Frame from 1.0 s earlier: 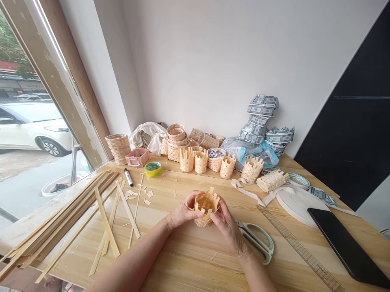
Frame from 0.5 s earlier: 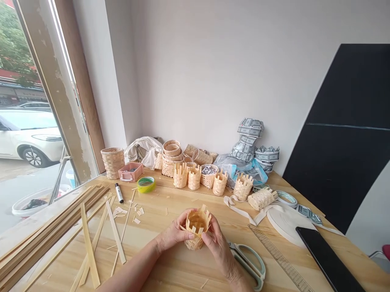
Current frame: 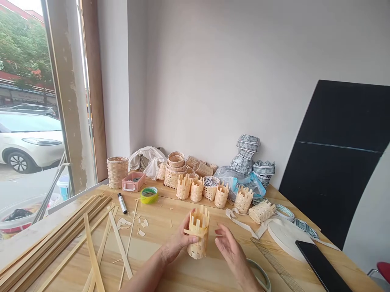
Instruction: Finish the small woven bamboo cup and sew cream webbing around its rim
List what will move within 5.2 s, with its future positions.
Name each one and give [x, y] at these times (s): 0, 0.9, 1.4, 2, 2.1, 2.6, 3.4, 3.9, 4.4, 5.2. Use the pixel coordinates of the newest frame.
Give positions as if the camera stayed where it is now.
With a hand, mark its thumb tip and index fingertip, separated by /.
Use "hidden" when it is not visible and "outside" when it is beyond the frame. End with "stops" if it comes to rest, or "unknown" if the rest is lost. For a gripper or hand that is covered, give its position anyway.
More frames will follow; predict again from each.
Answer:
small woven bamboo cup: [198, 234] [182, 212] [183, 215] [181, 216] [182, 215] [183, 217] [183, 214] [184, 211] [185, 211] [186, 215]
white-handled scissors: [256, 273] [234, 254] [206, 248] [201, 241] [202, 241] [201, 237] [209, 236] [202, 249] [194, 248] [206, 249]
left hand: [197, 240]/[196, 212] [172, 210]/[186, 208] [176, 210]/[185, 207] [182, 213]/[184, 208] [182, 214]/[185, 209] [183, 214]/[187, 209] [179, 213]/[182, 207] [176, 211]/[184, 205] [180, 214]/[186, 211] [179, 215]/[189, 211]
right hand: [218, 241]/[216, 228] [240, 272]/[237, 268] [206, 264]/[214, 258] [209, 247]/[211, 244] [208, 246]/[211, 243] [207, 242]/[211, 244] [209, 241]/[217, 248] [206, 257]/[211, 264] [202, 256]/[204, 256] [209, 257]/[214, 264]

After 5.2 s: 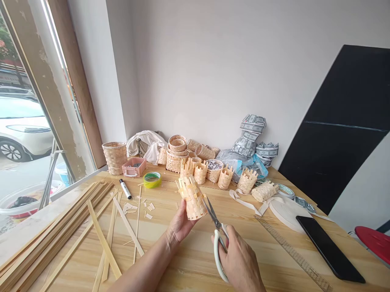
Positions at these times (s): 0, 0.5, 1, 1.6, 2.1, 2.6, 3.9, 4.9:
small woven bamboo cup: [193, 199] [196, 203] [195, 205] [196, 204] [195, 201] [199, 203] [198, 202] [199, 206]
white-handled scissors: [219, 232] [218, 226] [218, 228] [221, 230] [217, 232] [219, 226] [223, 227] [217, 224]
left hand: [185, 199]/[195, 195] [191, 203]/[200, 199] [189, 205]/[201, 201] [190, 203]/[200, 200] [191, 203]/[200, 198] [196, 203]/[203, 199] [192, 201]/[202, 197] [198, 207]/[202, 199]
right hand: [219, 236]/[223, 242] [217, 229]/[222, 236] [216, 231]/[222, 241] [217, 233]/[225, 244] [217, 236]/[221, 237] [222, 230]/[224, 228] [224, 230]/[228, 233] [218, 226]/[223, 230]

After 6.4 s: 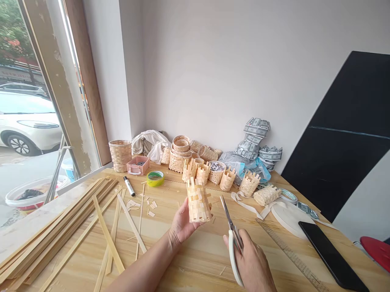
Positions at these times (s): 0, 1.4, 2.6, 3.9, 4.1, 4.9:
small woven bamboo cup: [198, 202] [199, 203] [199, 207] [204, 210] [204, 210] [202, 215]
white-handled scissors: [233, 235] [220, 235] [224, 237] [222, 230] [231, 235] [236, 243]
left hand: [189, 197]/[204, 197] [193, 200]/[203, 197] [192, 202]/[203, 201] [197, 212]/[205, 204] [194, 205]/[203, 200] [192, 205]/[206, 205]
right hand: [227, 237]/[236, 249] [220, 239]/[223, 243] [226, 243]/[227, 241] [223, 234]/[227, 242] [227, 239]/[233, 249] [238, 246]/[243, 257]

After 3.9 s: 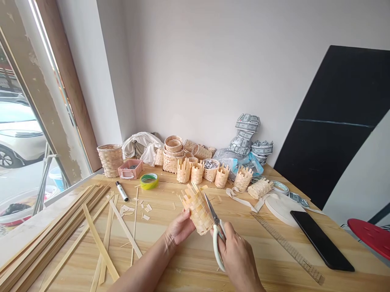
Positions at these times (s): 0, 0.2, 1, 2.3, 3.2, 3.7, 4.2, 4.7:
small woven bamboo cup: [198, 209] [198, 209] [196, 214] [201, 211] [205, 213] [207, 212] [207, 214] [207, 218]
white-handled scissors: [217, 227] [225, 231] [232, 238] [249, 249] stops
left hand: [191, 211]/[199, 203] [188, 205]/[197, 199] [185, 205]/[199, 204] [202, 225]/[199, 196] [205, 223]/[204, 200] [207, 219]/[204, 196] [207, 220]/[204, 198] [210, 210]/[208, 195]
right hand: [218, 231]/[222, 238] [222, 236]/[228, 245] [233, 241]/[238, 251] [202, 222]/[207, 201] [209, 223]/[213, 209] [211, 222]/[214, 207] [215, 220]/[215, 210] [219, 218]/[216, 215]

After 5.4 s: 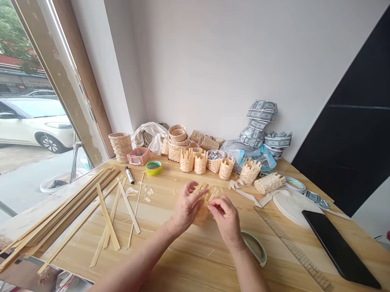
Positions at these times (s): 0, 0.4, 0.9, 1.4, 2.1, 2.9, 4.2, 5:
small woven bamboo cup: [202, 206] [197, 207] [193, 204] [193, 205] [194, 206] [196, 204] [194, 202] [196, 197]
left hand: [201, 199]/[208, 191] [195, 202]/[198, 202] [188, 207]/[185, 213] [186, 209]/[184, 213] [186, 207]/[182, 212] [186, 211]/[183, 216] [184, 208]/[188, 212] [189, 201]/[193, 198]
right hand: [211, 206]/[210, 208] [202, 213]/[199, 214] [193, 218]/[192, 221] [193, 216]/[193, 221] [189, 218]/[188, 219] [195, 214]/[195, 218] [195, 208]/[197, 217] [199, 202]/[199, 207]

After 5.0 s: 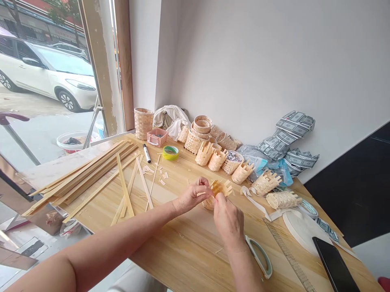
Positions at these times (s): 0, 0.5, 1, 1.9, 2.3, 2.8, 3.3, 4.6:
small woven bamboo cup: [216, 194] [217, 193] [217, 201] [215, 202] [215, 204] [215, 204] [211, 205] [211, 203]
left hand: [212, 197]/[214, 194] [216, 202]/[220, 180] [222, 203]/[222, 186] [216, 201]/[216, 184] [215, 201]/[214, 185] [213, 200]/[209, 179] [213, 199]/[214, 196] [208, 191]/[206, 173]
right hand: [218, 199]/[217, 204] [223, 197]/[222, 201] [232, 198]/[228, 197] [228, 194]/[229, 185] [226, 198]/[228, 187] [226, 197]/[226, 187] [217, 197]/[219, 188] [220, 200]/[221, 188]

